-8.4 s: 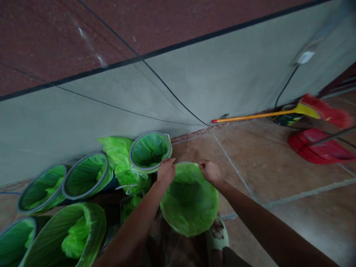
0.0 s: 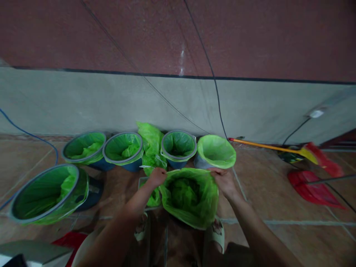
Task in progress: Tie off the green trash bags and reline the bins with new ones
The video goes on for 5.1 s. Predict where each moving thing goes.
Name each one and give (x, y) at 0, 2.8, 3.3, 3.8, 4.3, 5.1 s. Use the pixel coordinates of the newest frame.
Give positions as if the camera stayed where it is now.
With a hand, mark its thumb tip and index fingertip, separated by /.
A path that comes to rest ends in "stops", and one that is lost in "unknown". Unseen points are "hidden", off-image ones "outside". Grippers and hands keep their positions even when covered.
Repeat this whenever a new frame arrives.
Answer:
left hand: (165, 176)/(167, 180) (160, 171)/(162, 168) (170, 176)/(164, 171) (163, 177)/(166, 175) (161, 174)/(165, 174) (170, 217)/(174, 220)

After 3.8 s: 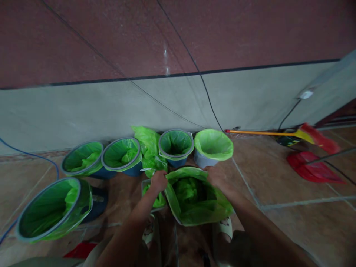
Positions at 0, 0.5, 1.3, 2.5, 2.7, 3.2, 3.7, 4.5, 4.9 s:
filled green drawstring bag: (196, 196) (196, 194) (196, 194) (186, 205) (188, 203) (191, 206) stops
left hand: (163, 177)/(167, 175) (162, 175)/(165, 174) (174, 215)/(179, 218) (183, 167)/(187, 172) (191, 177)/(193, 183) (192, 184)/(191, 192) (194, 184)/(195, 194) (184, 182)/(192, 182) (187, 179)/(191, 178)

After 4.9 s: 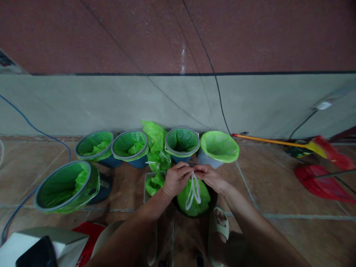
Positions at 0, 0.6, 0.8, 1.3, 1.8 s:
right hand: (191, 174)/(190, 176) (206, 164)/(203, 166) (199, 164)/(197, 166) (191, 175)/(189, 174) (193, 178)/(194, 182)

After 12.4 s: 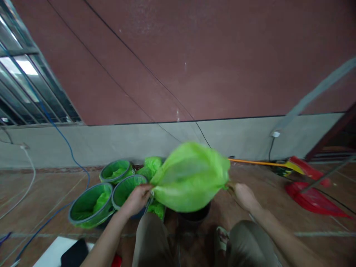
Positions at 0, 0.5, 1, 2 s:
empty green trash bag: hidden (195, 224) (197, 196) (187, 181)

